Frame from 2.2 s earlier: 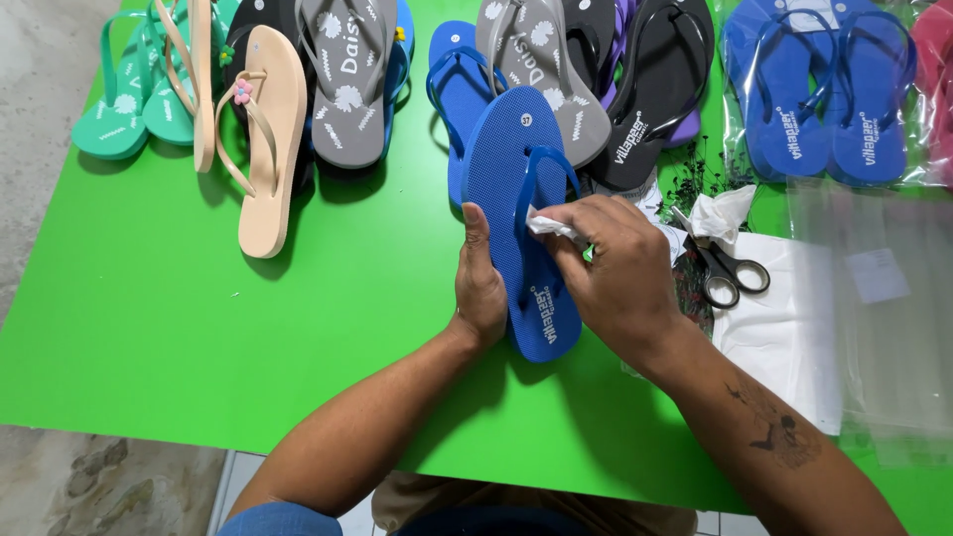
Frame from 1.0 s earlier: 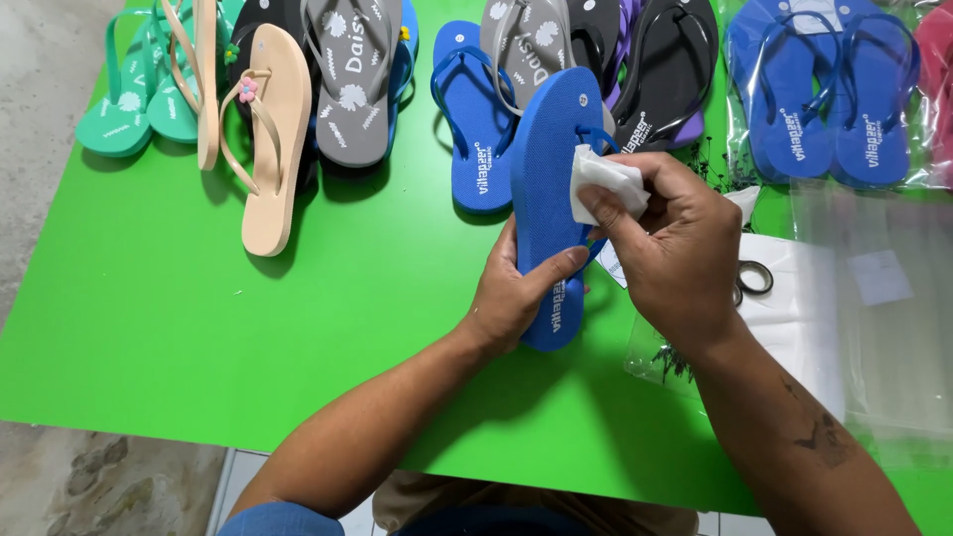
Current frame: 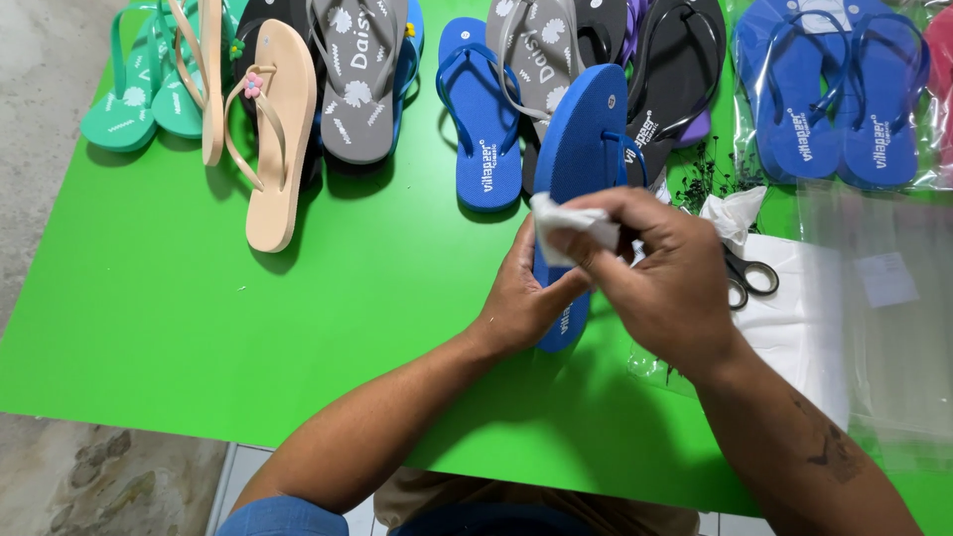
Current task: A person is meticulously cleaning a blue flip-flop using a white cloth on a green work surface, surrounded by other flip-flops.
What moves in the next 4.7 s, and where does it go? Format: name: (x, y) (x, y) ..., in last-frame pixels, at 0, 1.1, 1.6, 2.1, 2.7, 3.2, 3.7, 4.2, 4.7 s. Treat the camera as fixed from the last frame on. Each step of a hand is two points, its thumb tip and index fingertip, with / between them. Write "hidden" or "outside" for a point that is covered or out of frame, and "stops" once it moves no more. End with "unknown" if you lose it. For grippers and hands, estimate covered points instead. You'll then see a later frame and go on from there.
blue flip-flop: (572, 186) (560, 199) (548, 199) (538, 190) (506, 174) (507, 174) (510, 172) (496, 169) (503, 167)
white wiping cloth: (572, 226) (560, 246) (615, 186) (577, 225) (556, 259) (546, 251) (534, 261) (563, 240) (549, 318)
left hand: (594, 264)/(579, 216) (591, 281)/(557, 235) (579, 255)/(556, 209) (504, 217)/(533, 235) (466, 190)/(533, 172) (469, 191)/(529, 169) (472, 191)/(533, 173) (458, 180)/(524, 162) (456, 184)/(530, 169)
right hand: (555, 239)/(559, 214) (546, 262)/(545, 240) (596, 190)/(607, 176) (556, 225)/(557, 212) (542, 280)/(541, 275) (538, 268)/(526, 244) (532, 274)/(516, 262) (553, 255)/(541, 235) (546, 333)/(527, 333)

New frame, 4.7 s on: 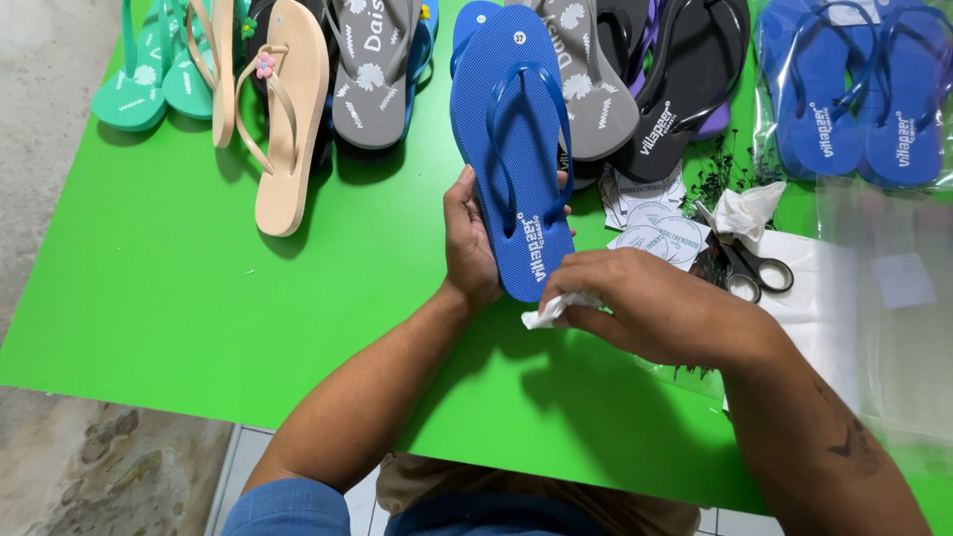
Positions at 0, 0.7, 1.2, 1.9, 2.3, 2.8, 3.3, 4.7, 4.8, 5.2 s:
blue flip-flop: (517, 153) (553, 178) (568, 180) (558, 177) (549, 174) (549, 174) (564, 166) (575, 178) (572, 175) (505, 156)
white wiping cloth: (560, 308) (624, 179) (611, 188) (648, 173) (590, 215) (613, 197) (663, 169) (634, 174) (662, 158) (610, 263)
left hand: (469, 170)/(544, 157) (536, 204)/(566, 183) (598, 246)/(582, 182) (597, 261)/(563, 177) (603, 259)/(563, 182) (599, 262)/(558, 178) (590, 241)/(558, 175) (597, 252)/(577, 199) (596, 247)/(576, 202) (540, 186)/(551, 181)
right hand: (556, 323)/(537, 323) (600, 176)/(608, 171) (590, 185)/(610, 180) (615, 179)/(638, 168) (570, 214)/(581, 209) (586, 205)/(605, 189) (633, 174)/(662, 165) (597, 165)/(617, 166) (625, 147)/(651, 153) (576, 267)/(594, 263)

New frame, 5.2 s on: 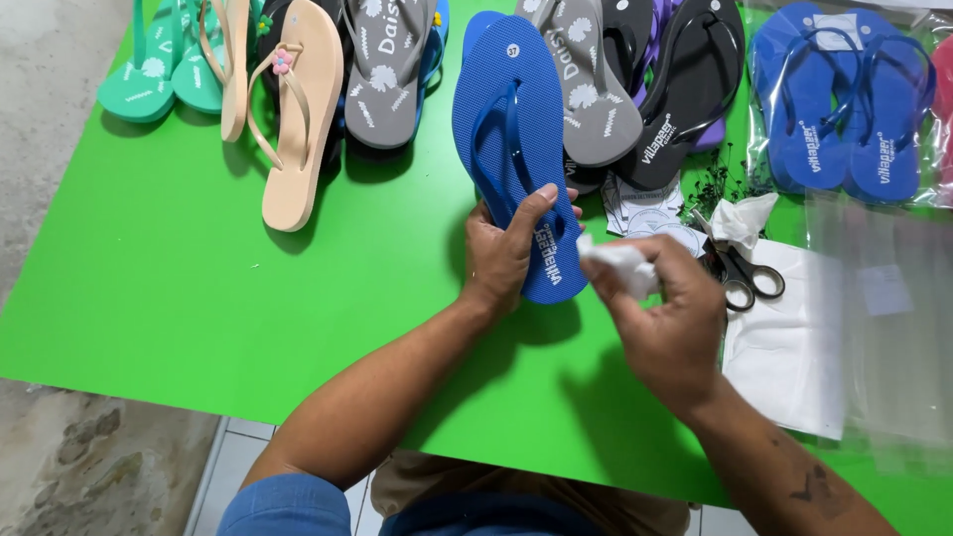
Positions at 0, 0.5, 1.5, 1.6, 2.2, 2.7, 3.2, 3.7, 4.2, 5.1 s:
blue flip-flop: (518, 159) (524, 167) (506, 165) (507, 165) (550, 166) (553, 162) (547, 161) (573, 175) (560, 168) (578, 174)
white wiping cloth: (619, 264) (597, 286) (620, 274) (604, 282) (599, 270) (610, 270) (583, 293) (575, 290) (598, 279) (573, 295)
left hand: (552, 189)/(560, 185) (567, 200)/(564, 203) (553, 199)/(546, 192) (555, 199)/(546, 193) (504, 189)/(542, 169) (514, 176)/(575, 177) (503, 175)/(570, 179) (539, 203)/(574, 188) (522, 188)/(573, 178) (539, 197)/(584, 192)
right hand: (587, 267)/(603, 263) (574, 278)/(583, 275) (598, 261)/(614, 268) (581, 268)/(598, 272) (584, 264)/(587, 255) (592, 264)/(597, 257) (582, 295)/(572, 281) (570, 291)/(562, 276) (587, 277)/(581, 268) (568, 294)/(559, 283)

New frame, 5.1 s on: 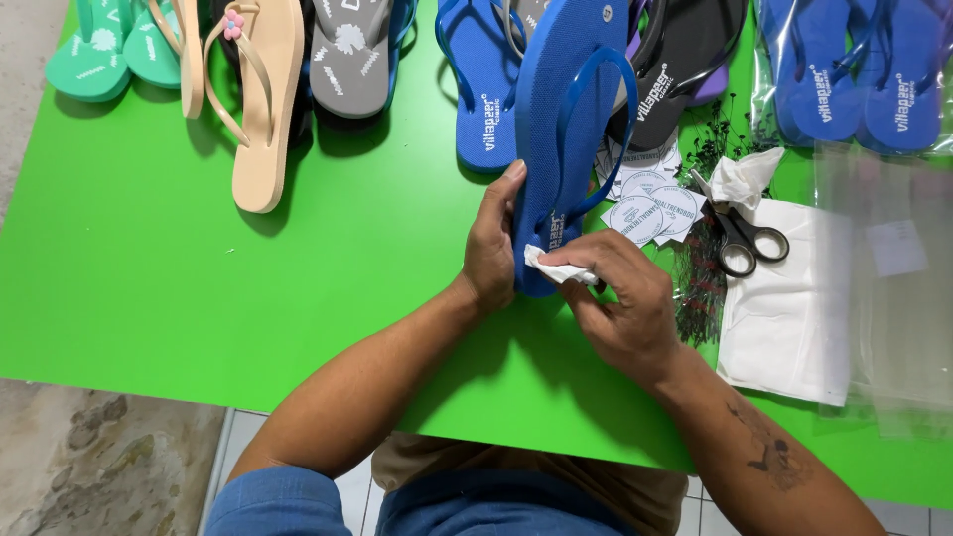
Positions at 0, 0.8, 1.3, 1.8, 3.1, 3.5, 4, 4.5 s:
blue flip-flop: (563, 137) (546, 127) (610, 187) (588, 178) (581, 179) (613, 201) (622, 216) (594, 216)
white wiping cloth: (560, 270) (557, 273) (723, 189) (648, 216) (641, 229) (777, 135) (799, 69) (797, 75)
left hand: (521, 165)/(571, 157) (529, 157)/(561, 149) (581, 221)/(588, 201) (566, 203)/(570, 189) (590, 183)/(576, 185) (601, 229)/(600, 210) (591, 253)/(598, 226) (563, 190)/(625, 214)
right hand: (555, 268)/(543, 258) (553, 273)/(542, 262) (699, 187)/(717, 188) (624, 217)/(638, 210) (621, 224)/(632, 221) (733, 135)/(760, 133) (778, 79)/(769, 79) (761, 75)/(765, 72)

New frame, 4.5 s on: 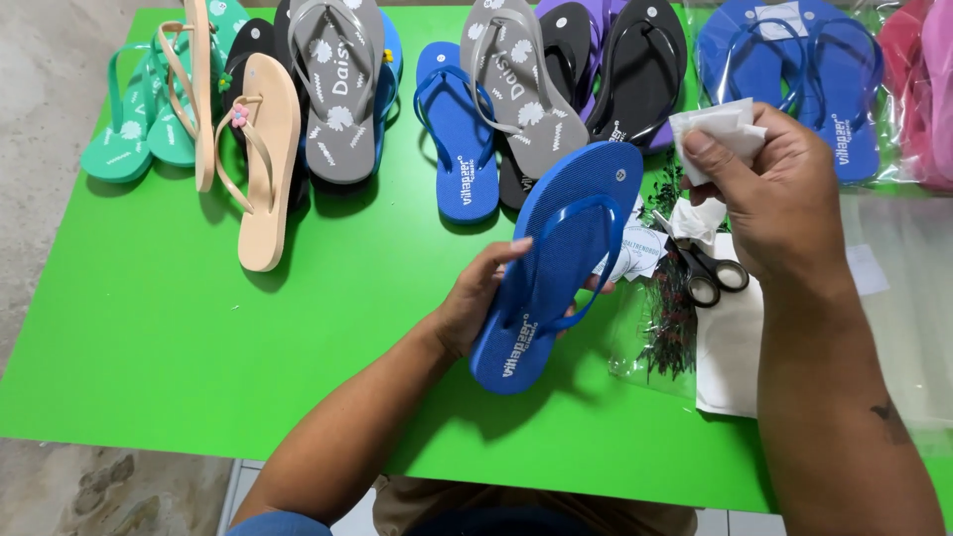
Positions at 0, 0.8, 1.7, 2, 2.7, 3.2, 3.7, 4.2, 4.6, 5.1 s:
blue flip-flop: (560, 262) (569, 273) (530, 233) (509, 215) (423, 194) (445, 199) (395, 203) (424, 194) (487, 219) (541, 250)
white wiping cloth: (719, 134) (678, 159) (560, 261) (530, 307) (537, 311) (548, 244) (534, 272) (542, 286) (563, 255) (642, 211)
left hand: (527, 241)/(590, 258) (565, 259)/(573, 206) (516, 215)/(505, 164) (486, 199)/(474, 153) (425, 215)/(464, 179) (423, 216)/(479, 191) (383, 197)/(402, 209) (407, 205)/(446, 186) (423, 206)/(513, 211) (530, 243)/(567, 262)
right hand: (688, 135)/(693, 132) (653, 167)/(650, 170) (535, 277)/(536, 263) (521, 323)/(507, 305) (529, 335)/(516, 314) (540, 256)/(534, 247) (523, 274)/(529, 256) (525, 295)/(521, 276) (539, 274)/(541, 254) (609, 209)/(633, 204)

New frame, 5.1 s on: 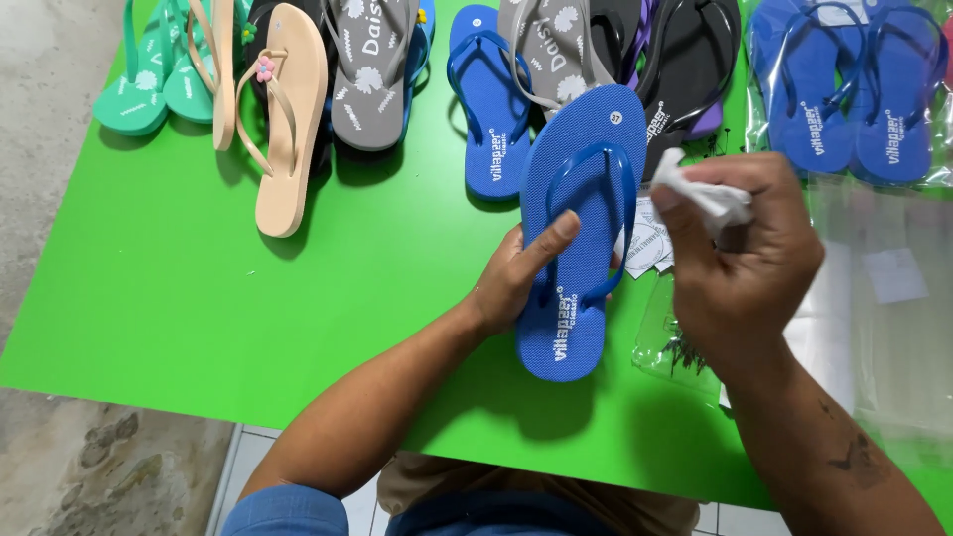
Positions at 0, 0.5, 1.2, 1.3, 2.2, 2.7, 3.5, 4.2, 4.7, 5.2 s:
blue flip-flop: (579, 229) (607, 260) (608, 253) (610, 250) (616, 275) (612, 266) (607, 263) (614, 259) (618, 268) (614, 260)
white wiping cloth: (700, 192) (705, 165) (751, 155) (748, 158) (686, 183) (690, 191) (710, 186) (769, 134) (758, 144) (782, 130)
left hand: (571, 221)/(603, 243) (593, 301)/(626, 268) (566, 226)/(622, 234) (602, 252)/(618, 274) (643, 330)/(642, 293) (637, 313)/(634, 279) (631, 303)/(627, 279) (630, 308)/(629, 285) (634, 316)/(614, 301) (627, 304)/(621, 284)
right hand: (664, 187)/(690, 184) (671, 163)/(684, 155) (709, 146)/(733, 144) (706, 150)/(732, 149) (651, 196)/(664, 183) (652, 189)/(668, 181) (669, 191)/(699, 175) (719, 133)/(756, 133) (733, 125)/(741, 130) (746, 117)/(772, 129)

